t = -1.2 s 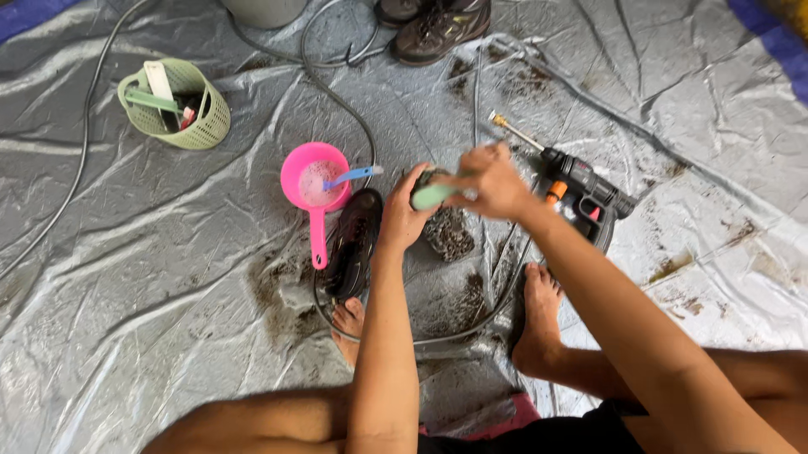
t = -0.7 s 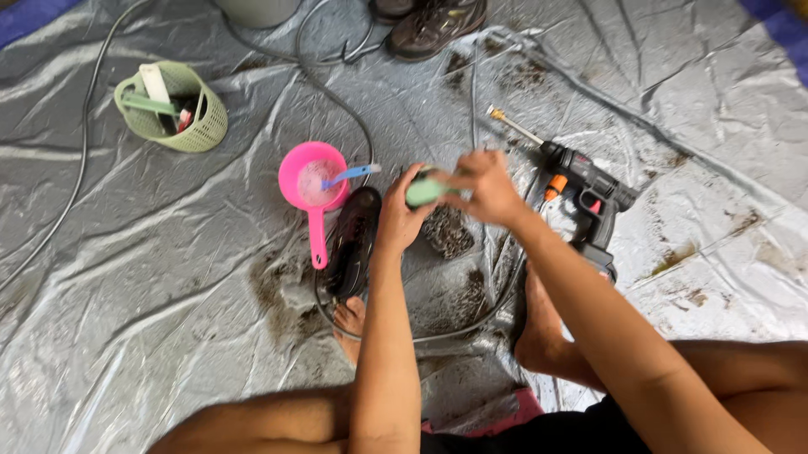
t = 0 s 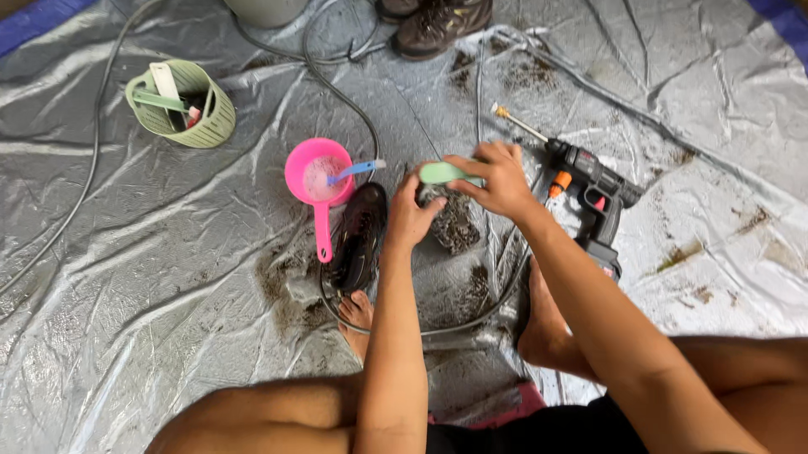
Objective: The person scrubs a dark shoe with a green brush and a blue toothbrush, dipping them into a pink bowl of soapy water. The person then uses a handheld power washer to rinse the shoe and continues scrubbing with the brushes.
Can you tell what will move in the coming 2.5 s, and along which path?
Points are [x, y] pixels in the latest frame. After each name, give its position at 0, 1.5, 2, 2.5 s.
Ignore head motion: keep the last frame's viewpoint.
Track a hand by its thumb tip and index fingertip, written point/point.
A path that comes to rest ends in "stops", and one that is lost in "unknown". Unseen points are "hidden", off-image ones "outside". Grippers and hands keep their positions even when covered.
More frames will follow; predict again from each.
green scrub brush: [448, 173] [468, 167] stops
right hand: [451, 185]/[449, 163] [468, 167]/[469, 155] [467, 163]/[468, 149] [464, 166]/[461, 156]

